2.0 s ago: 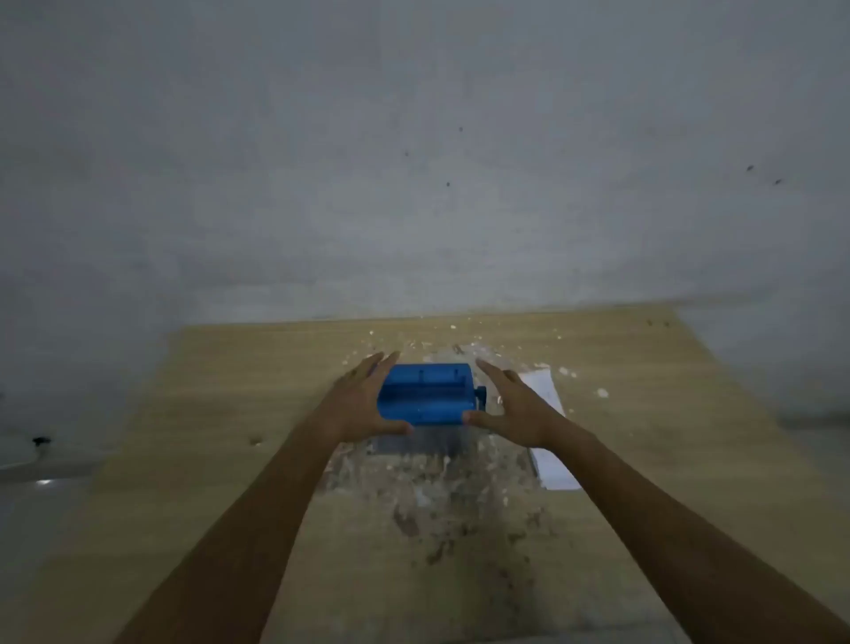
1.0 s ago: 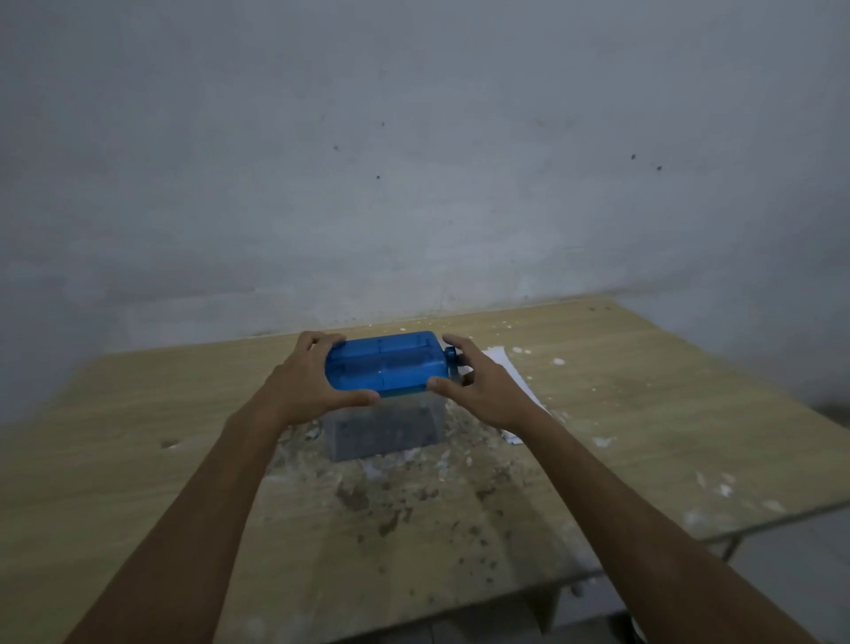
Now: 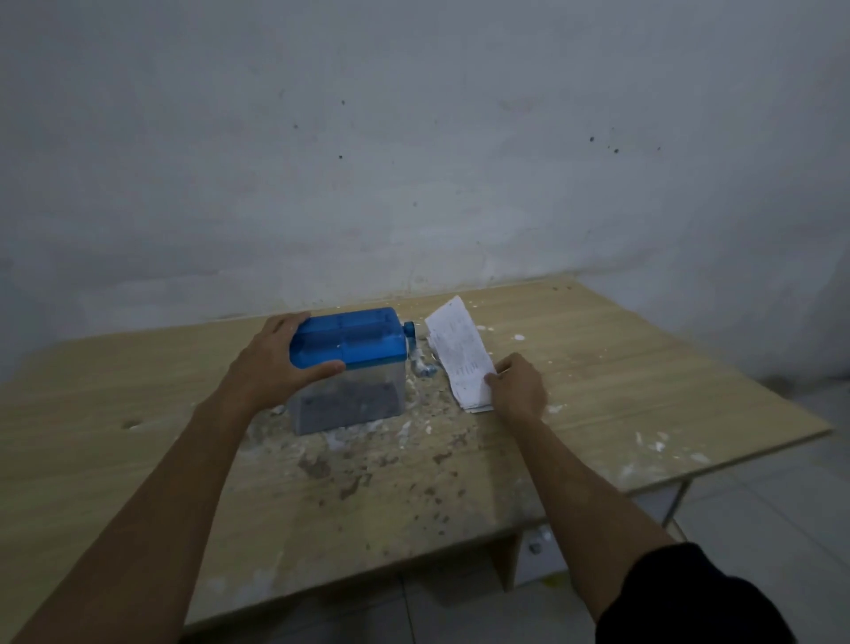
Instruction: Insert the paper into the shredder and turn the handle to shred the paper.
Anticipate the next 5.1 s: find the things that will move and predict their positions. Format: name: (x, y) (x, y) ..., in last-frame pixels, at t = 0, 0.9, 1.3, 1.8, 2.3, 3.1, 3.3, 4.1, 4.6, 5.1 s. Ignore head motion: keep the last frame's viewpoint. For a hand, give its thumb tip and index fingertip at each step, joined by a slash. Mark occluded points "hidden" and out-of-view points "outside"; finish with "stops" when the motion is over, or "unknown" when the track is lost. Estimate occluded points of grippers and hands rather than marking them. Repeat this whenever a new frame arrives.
white paper strip with handwriting: (461, 351) (445, 277) (389, 258) (345, 238) (331, 252) (332, 262) (326, 255) (351, 297) (338, 264) (349, 287)
left hand: (343, 362)/(310, 315) (360, 277)/(358, 250) (361, 247)/(363, 251) (324, 236)/(322, 244) (306, 245)/(307, 257) (317, 268)/(316, 267) (313, 264)/(311, 261) (327, 297)/(327, 288) (328, 284)/(323, 274) (333, 290)/(332, 272)
right hand: (492, 376)/(498, 372) (460, 244)/(442, 247) (400, 207)/(384, 191) (367, 203)/(372, 198) (419, 343)/(415, 324) (421, 375)/(425, 371) (419, 369)/(424, 365) (415, 374)/(423, 380) (394, 334)/(407, 295) (388, 338)/(397, 310)

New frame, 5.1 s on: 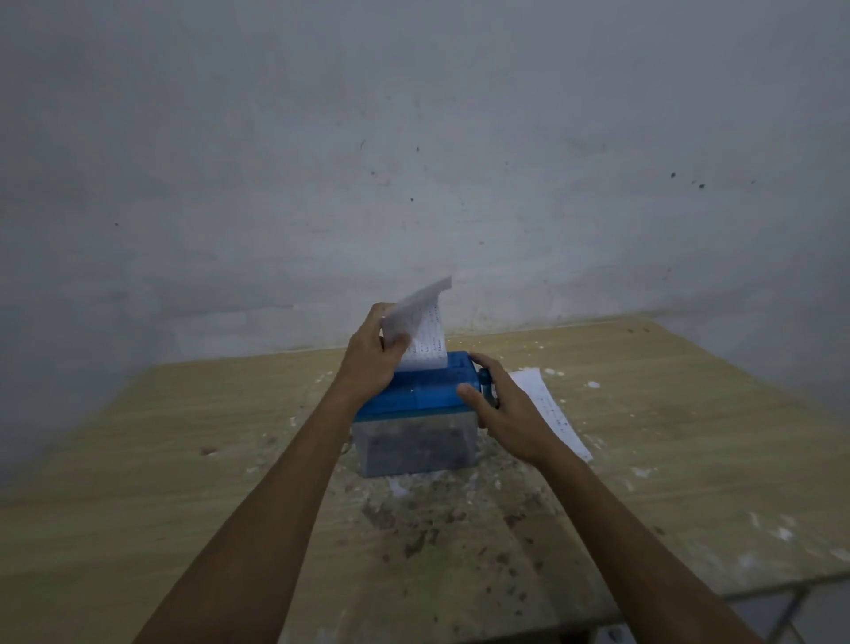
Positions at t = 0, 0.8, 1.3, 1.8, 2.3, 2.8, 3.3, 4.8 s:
white paper strip with handwriting: (420, 328) (425, 350) (431, 356) (430, 329) (429, 309) (428, 297) (432, 294) (420, 306)
left hand: (405, 331)/(404, 313) (402, 340)/(403, 334) (404, 342)/(409, 346) (420, 325)/(408, 349) (413, 330)/(407, 326) (413, 325)/(406, 314) (415, 324)/(408, 314) (410, 329)/(403, 324)
right hand: (461, 384)/(468, 353) (454, 414)/(479, 353) (454, 409)/(471, 355) (449, 366)/(467, 320) (489, 388)/(478, 367) (478, 338)/(482, 367) (483, 309)/(481, 349) (484, 384)/(479, 401)

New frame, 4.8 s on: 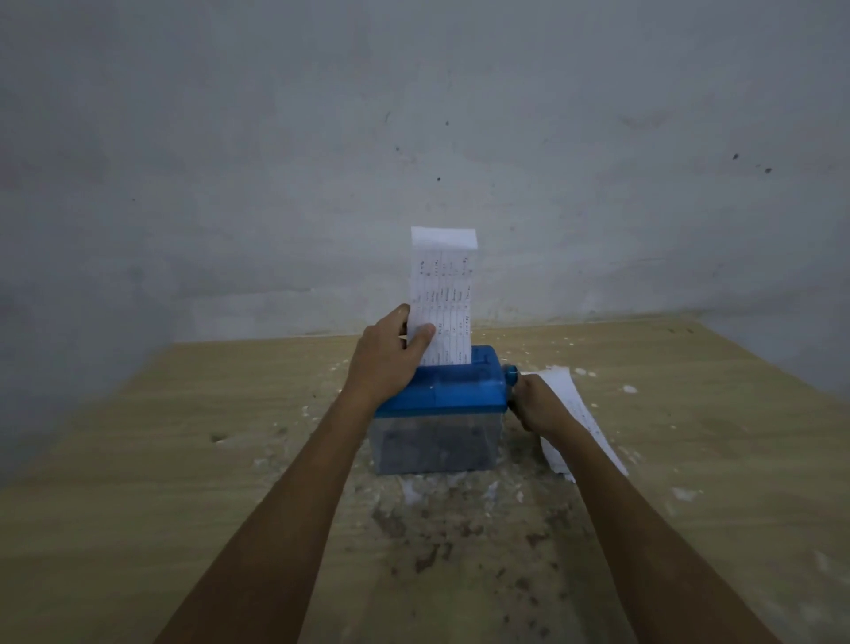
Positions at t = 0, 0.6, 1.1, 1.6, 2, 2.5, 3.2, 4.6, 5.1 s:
white paper strip with handwriting: (442, 297) (449, 304) (439, 304) (437, 309) (438, 311) (444, 327) (440, 323) (452, 325) (456, 325)
left hand: (431, 322)/(423, 316) (434, 324)/(421, 328) (420, 320)/(408, 329) (407, 315)/(401, 326) (424, 322)/(405, 327) (434, 341)/(411, 331) (441, 350)/(415, 325) (429, 332)/(416, 338) (437, 336)/(419, 339)
right hand: (509, 384)/(502, 403) (523, 408)/(511, 424) (508, 416)/(512, 411) (523, 382)/(541, 429) (531, 376)/(533, 428) (529, 390)/(528, 442) (536, 302)/(529, 353) (527, 401)/(521, 431) (542, 384)/(546, 419)

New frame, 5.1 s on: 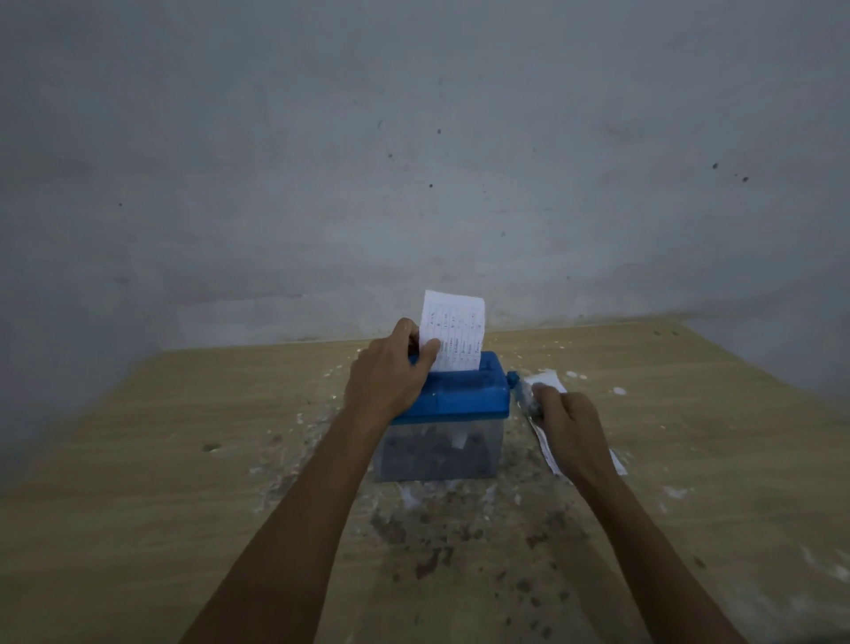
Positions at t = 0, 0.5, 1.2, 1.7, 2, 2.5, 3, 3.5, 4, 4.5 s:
white paper strip with handwriting: (453, 331) (452, 339) (460, 342) (464, 348) (465, 345) (467, 348) (471, 359) stops
left hand: (434, 341)/(416, 345) (437, 346)/(419, 345) (436, 342)/(419, 346) (438, 342)/(422, 348) (441, 346)/(426, 350) (442, 350)/(427, 357) (447, 343)/(430, 359) (448, 345)/(431, 359) (466, 362)/(445, 350) (479, 381)/(446, 348)
right hand: (539, 387)/(544, 422) (525, 308)/(516, 348) (518, 412)/(518, 409) (535, 406)/(529, 438) (552, 337)/(547, 382) (533, 302)/(521, 339) (518, 405)/(515, 402) (536, 410)/(533, 439) (539, 401)/(538, 434) (548, 345)/(545, 384)

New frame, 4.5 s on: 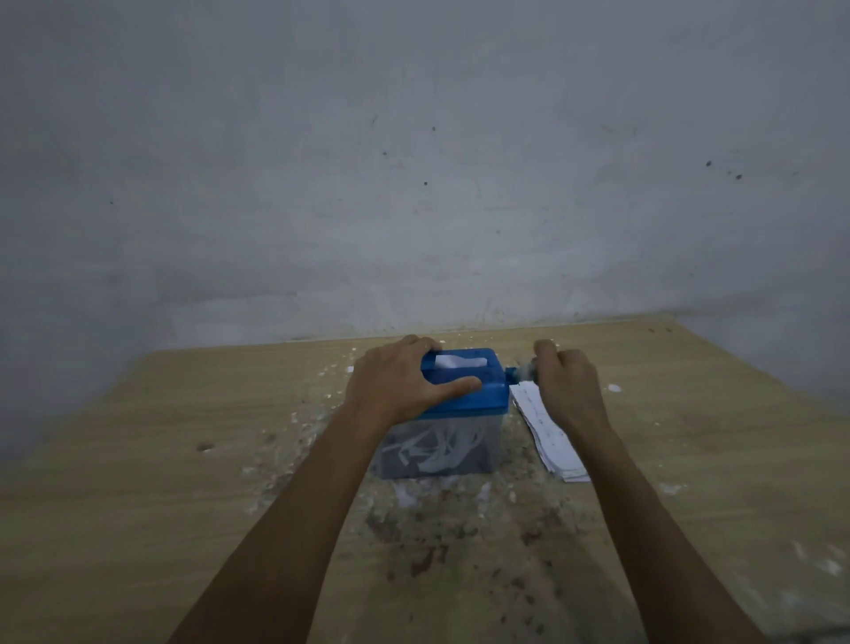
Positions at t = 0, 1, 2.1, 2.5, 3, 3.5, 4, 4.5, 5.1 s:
white paper strip with handwriting: (547, 432) (547, 432) (547, 432) (547, 432) (547, 432) (547, 432) (547, 432) (547, 432) (651, 442)
right hand: (542, 340)/(538, 380) (532, 411)/(531, 418) (515, 399)/(513, 404) (533, 402)/(530, 423) (530, 305)/(518, 344) (515, 390)/(511, 392) (532, 404)/(534, 420) (569, 418)/(584, 431) (588, 434)/(595, 431)

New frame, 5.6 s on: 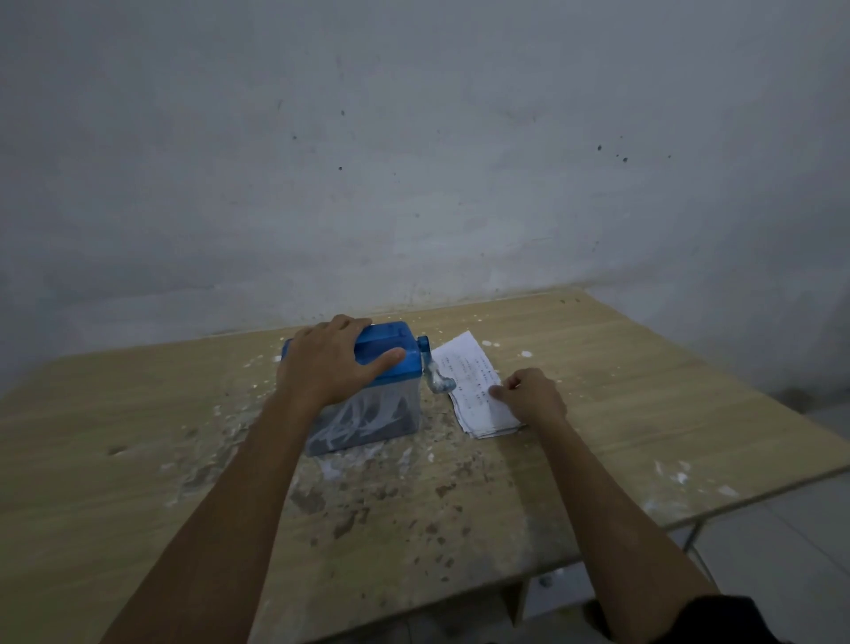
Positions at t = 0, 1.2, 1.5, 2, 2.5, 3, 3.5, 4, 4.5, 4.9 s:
white paper strip with handwriting: (475, 382) (443, 309) (386, 268) (315, 231) (307, 273) (306, 264) (315, 286) (316, 283) stops
left hand: (399, 349)/(366, 322) (389, 308)/(379, 284) (402, 276)/(394, 267) (328, 259)/(339, 259) (324, 282)/(336, 282) (317, 286)/(327, 297) (323, 301)/(317, 307) (319, 303)/(309, 310) (324, 303)/(313, 306) (328, 305)/(317, 308)
right hand: (490, 386)/(504, 394) (495, 270)/(486, 278) (422, 218)/(410, 228) (378, 247)/(381, 245) (376, 265)/(375, 278) (362, 263)/(364, 266) (388, 293)/(390, 297) (434, 366)/(437, 390) (446, 320)/(448, 368) (442, 276)/(443, 328)

